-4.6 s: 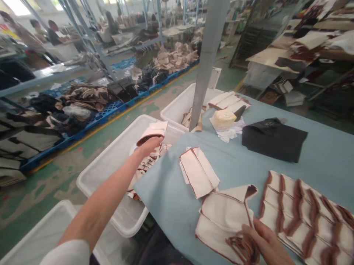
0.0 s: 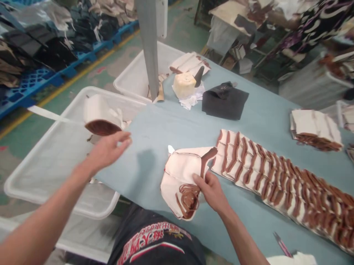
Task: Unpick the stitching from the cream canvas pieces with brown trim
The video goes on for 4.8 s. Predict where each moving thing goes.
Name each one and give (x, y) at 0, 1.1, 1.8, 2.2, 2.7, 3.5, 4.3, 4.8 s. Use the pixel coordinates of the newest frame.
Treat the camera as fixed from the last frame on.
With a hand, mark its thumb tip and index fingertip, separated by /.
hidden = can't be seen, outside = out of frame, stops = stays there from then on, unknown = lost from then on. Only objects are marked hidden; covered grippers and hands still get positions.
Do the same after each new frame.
cream canvas piece with brown trim: (184, 180) (169, 148) (169, 166) (164, 168) (165, 166) (143, 150) (155, 146) (139, 155)
short white strip: hidden hidden hidden hidden hidden (192, 175) (193, 199) (189, 199)
left hand: (131, 141)/(131, 142) (169, 145)/(161, 137) (143, 160)/(136, 165) (142, 166)/(135, 170) (161, 167)/(158, 156) (157, 161)/(149, 151) (141, 134)/(143, 137) (127, 145)/(139, 152)
right hand: (191, 175)/(192, 182) (174, 143)/(182, 152) (198, 139)/(205, 149) (189, 151)/(195, 160) (178, 152)/(182, 162) (194, 164)/(193, 174) (193, 186)/(192, 193) (188, 188)/(188, 195)

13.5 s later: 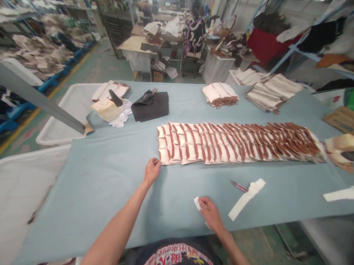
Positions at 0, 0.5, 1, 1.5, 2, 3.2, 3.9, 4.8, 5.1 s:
short white strip: (199, 205) (208, 199) hidden hidden hidden hidden hidden hidden hidden
cream canvas piece with brown trim: (163, 146) (158, 147) (149, 199) (164, 208) (175, 230) (209, 254) (206, 260) (189, 260) (185, 245)
left hand: (158, 160)/(157, 159) (157, 149)/(157, 151) (145, 196)/(150, 202) (136, 218)/(133, 204) (170, 240)/(168, 251) (211, 257)/outside (191, 236)/(187, 262) (167, 223)/(171, 244) (168, 212)/(165, 232)
right hand: (196, 193)/(196, 200) (206, 189)/(202, 194) (164, 212)/(166, 200) (184, 226)/(186, 226) (193, 249)/(202, 253) (201, 247)/(211, 251) (196, 241)/(199, 243) (178, 249)/(194, 262) (180, 220)/(184, 230)

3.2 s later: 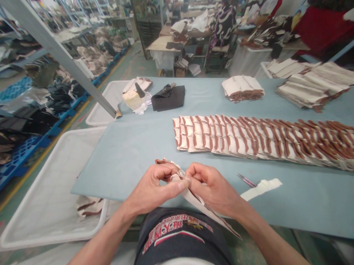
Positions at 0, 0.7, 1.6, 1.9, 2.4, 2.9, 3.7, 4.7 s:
short white strip: hidden hidden hidden hidden (188, 155) (182, 165) (182, 176) (187, 181)
cream canvas piece with brown trim: hidden (191, 208) (135, 185) (135, 170) (146, 175) (141, 179) hidden (152, 195)
left hand: (186, 180)/(173, 191) (178, 174)/(173, 189) (163, 163)/(165, 181) (165, 159)/(162, 173) (184, 170)/(190, 174) (182, 167)/(187, 174) (183, 178)/(179, 195) (181, 173)/(178, 190)
right hand: (183, 179)/(191, 186) (183, 183)/(186, 188) (168, 181)/(178, 192) (173, 165)/(176, 177) (185, 133)/(190, 141) (193, 165)/(191, 162) (181, 178)/(179, 176) (185, 172)/(180, 177)

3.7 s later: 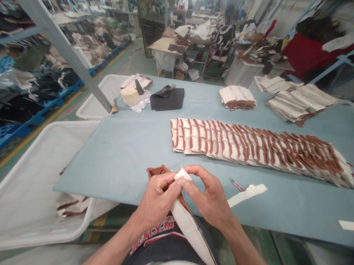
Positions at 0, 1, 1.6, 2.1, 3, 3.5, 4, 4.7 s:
short white strip: (183, 176) (187, 181) (188, 172) (188, 168) (187, 164) (184, 165) (190, 166) (179, 165)
cream canvas piece with brown trim: (181, 213) (181, 209) (181, 199) (183, 192) (181, 180) (174, 177) (178, 164) (166, 169)
left hand: (185, 178)/(179, 195) (183, 173)/(178, 190) (179, 162)/(177, 181) (185, 163)/(177, 174) (181, 168)/(177, 168) (178, 171)/(178, 183) (178, 160)/(186, 169) (171, 164)/(178, 171)
right hand: (182, 178)/(180, 176) (186, 172)/(180, 178) (189, 166)/(187, 164) (188, 164)/(187, 165) (186, 161)/(187, 173) (185, 161)/(186, 173) (190, 160)/(190, 169) (178, 161)/(178, 167)

